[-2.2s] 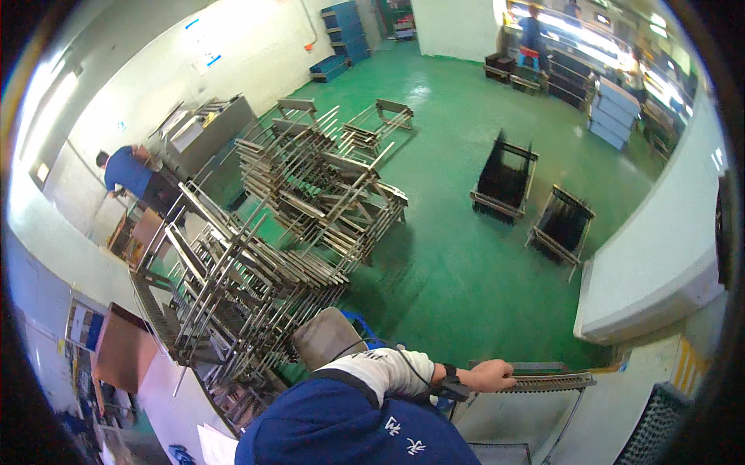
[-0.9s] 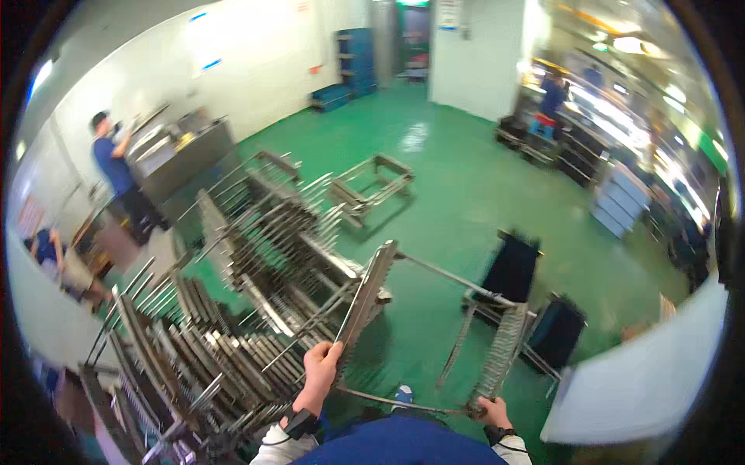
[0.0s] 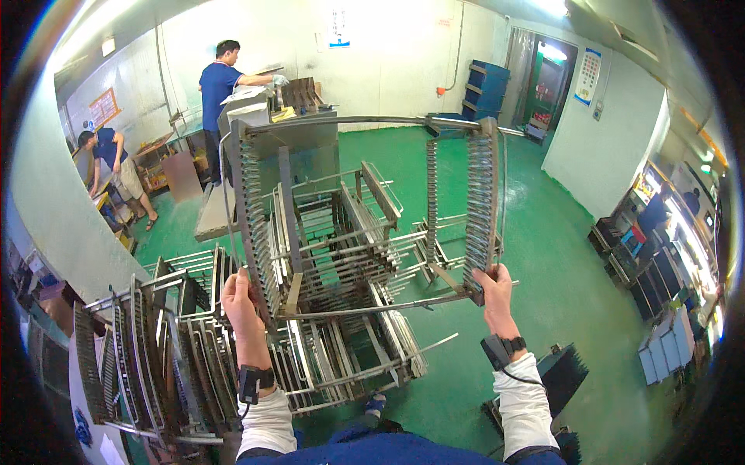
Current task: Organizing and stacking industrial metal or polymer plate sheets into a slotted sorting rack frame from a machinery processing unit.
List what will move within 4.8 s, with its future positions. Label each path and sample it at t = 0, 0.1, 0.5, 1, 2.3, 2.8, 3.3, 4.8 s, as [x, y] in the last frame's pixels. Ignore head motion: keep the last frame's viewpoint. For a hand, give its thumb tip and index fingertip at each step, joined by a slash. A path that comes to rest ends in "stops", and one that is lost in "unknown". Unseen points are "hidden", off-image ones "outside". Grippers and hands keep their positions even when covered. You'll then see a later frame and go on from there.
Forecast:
empty slotted metal rack: [367, 219] [359, 188] [328, 140] [337, 156] [413, 224] stops
left hand: [241, 271]/[247, 288] [242, 257]/[248, 273] [265, 209]/[269, 221] [277, 212]/[280, 221] [461, 337]/[458, 338] outside outside outside/[547, 459]
right hand: [478, 271]/[485, 271] [467, 255]/[474, 255] [397, 197]/[407, 199] [394, 210]/[400, 208] [527, 453]/[525, 452] [577, 436]/[577, 431] [570, 439]/[570, 435] [538, 438]/[536, 440]

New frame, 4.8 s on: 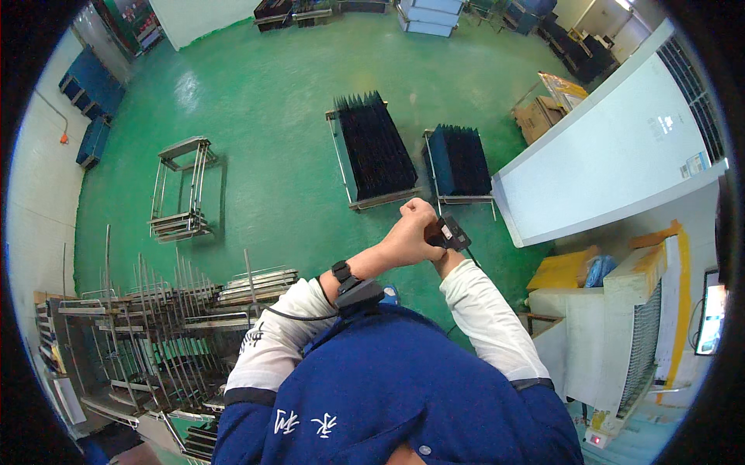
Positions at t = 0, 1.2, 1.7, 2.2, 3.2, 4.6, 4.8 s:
left hand: [436, 247]/[439, 225] [456, 274]/[453, 256] [435, 264]/[427, 247] [425, 258]/[419, 241] [380, 231]/[378, 215] [445, 264]/[438, 247] [447, 268]/[440, 251]
right hand: [405, 213]/[407, 214] [406, 203]/[407, 200] [399, 214]/[400, 219] [393, 222]/[393, 225] [355, 210]/[357, 212] [396, 153]/[391, 158] [384, 174]/[380, 169]

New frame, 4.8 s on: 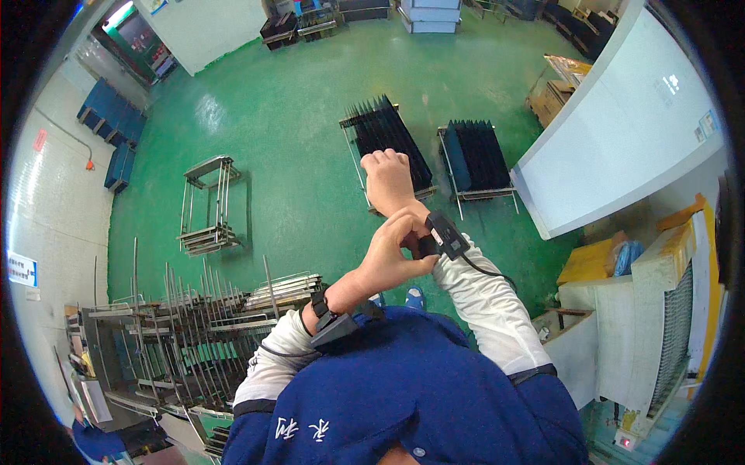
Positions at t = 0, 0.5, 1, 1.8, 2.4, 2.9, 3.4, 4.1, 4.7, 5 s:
metal rack loaded with blue sheets: [475, 160] [475, 160] [475, 160] [475, 160] [475, 160] [475, 160] [475, 160] [475, 160] [486, 217] [487, 215]
left hand: [432, 258]/[422, 240] [438, 253]/[432, 231] [481, 244]/[481, 225] [447, 134]/[446, 139] [458, 124]/[457, 126] [460, 125]/[458, 127] [446, 135]/[446, 137] [444, 126]/[443, 130] [467, 166]/[463, 175] [468, 170]/[465, 178]
right hand: [373, 171]/[368, 167] [395, 138]/[387, 138] [449, 160]/[445, 159] [479, 152]/[474, 153] [511, 184]/[508, 186] [507, 201]/[503, 205] [490, 205]/[484, 216] [501, 211]/[495, 213] [502, 280]/[501, 280] [509, 270]/[505, 268]

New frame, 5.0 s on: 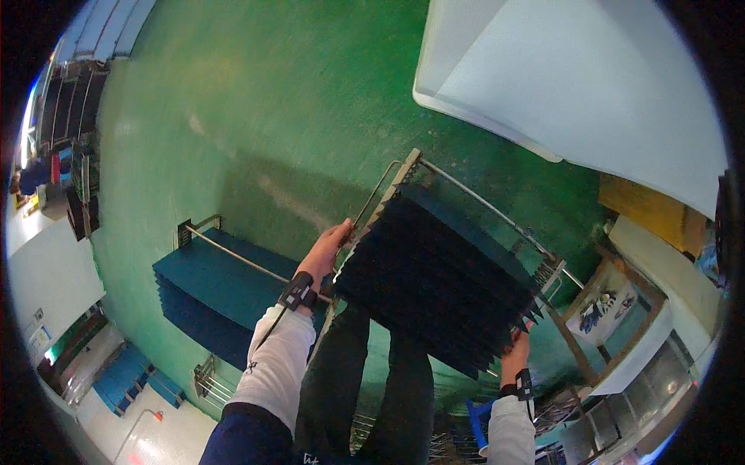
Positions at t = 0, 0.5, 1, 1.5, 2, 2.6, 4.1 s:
metal rack loaded with blue sheets: [442, 273] [460, 341] [494, 447] [550, 421] [597, 417] [644, 373] hidden
left hand: [345, 222]/[355, 228] [320, 277]/[331, 280] [468, 422]/[463, 419] [606, 422]/[594, 421] [656, 383]/[647, 382] [659, 358]/[652, 363] unknown
right hand: [526, 327]/[516, 334] [539, 376]/[526, 387] [511, 464]/[496, 464] [516, 437]/[508, 432] [554, 444]/[547, 440] [635, 386]/[626, 385] unknown

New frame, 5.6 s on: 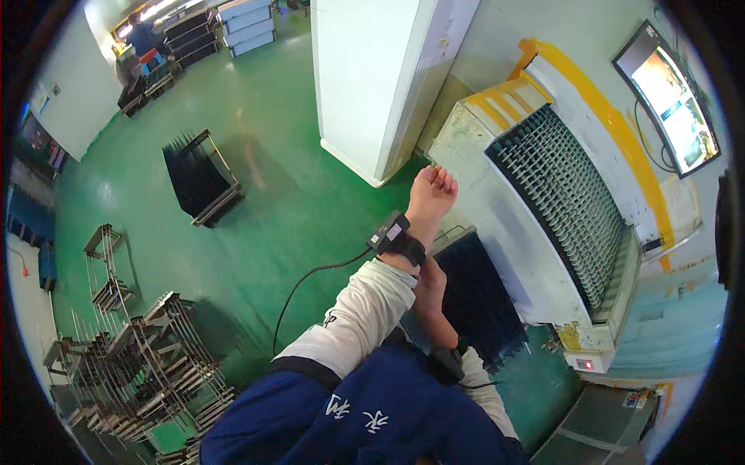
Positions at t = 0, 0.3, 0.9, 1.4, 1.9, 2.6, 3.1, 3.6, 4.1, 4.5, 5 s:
blue plate sheet: hidden hidden hidden hidden hidden hidden hidden hidden hidden [431, 317] [468, 306]
left hand: [431, 166]/[436, 168] [433, 161]/[439, 164] [462, 164]/[468, 170] [465, 180]/[460, 183] [459, 189]/[458, 199] [436, 203]/[440, 208] [395, 232]/[394, 236] [292, 292]/[290, 293] [316, 289]/[314, 291] [312, 288]/[310, 291] [311, 282]/[309, 284]
right hand: [404, 267]/[409, 257] [420, 258]/[419, 256] [412, 264]/[409, 259] [399, 268]/[418, 244] [398, 274]/[410, 255] [386, 282]/[401, 261] [431, 337]/[438, 333] [434, 343]/[441, 334] [426, 345]/[434, 338] [427, 341]/[430, 341] [502, 336]/[505, 336]

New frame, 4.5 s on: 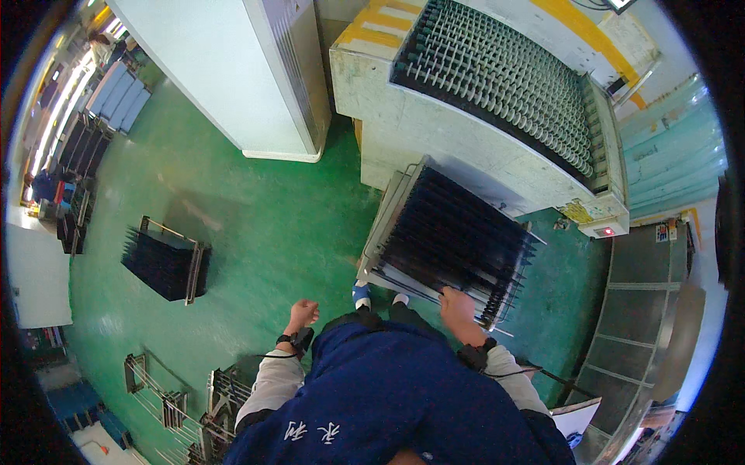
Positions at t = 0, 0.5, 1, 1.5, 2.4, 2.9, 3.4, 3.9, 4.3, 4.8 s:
blue plate sheet: [433, 274] [460, 261] [491, 194] [493, 141] [516, 49] stops
blue plate sheet: hidden hidden hidden hidden hidden hidden hidden hidden [450, 241] [506, 198]
left hand: [315, 303]/[315, 306] [311, 297]/[311, 300] [316, 284]/[316, 286] [319, 278]/[320, 280] [319, 322]/[306, 311] [323, 296]/[324, 298] [323, 297]/[323, 299] [319, 303]/[319, 305] [322, 300]/[321, 302] [332, 295]/[332, 297]
right hand: [442, 297]/[445, 294] [509, 272]/[513, 270] [554, 217]/[554, 215] [548, 170]/[542, 167] [521, 101]/[512, 96] [472, 257]/[468, 254] [450, 296]/[450, 285] [444, 294]/[447, 290] [458, 285]/[461, 283] [563, 219]/[562, 220]

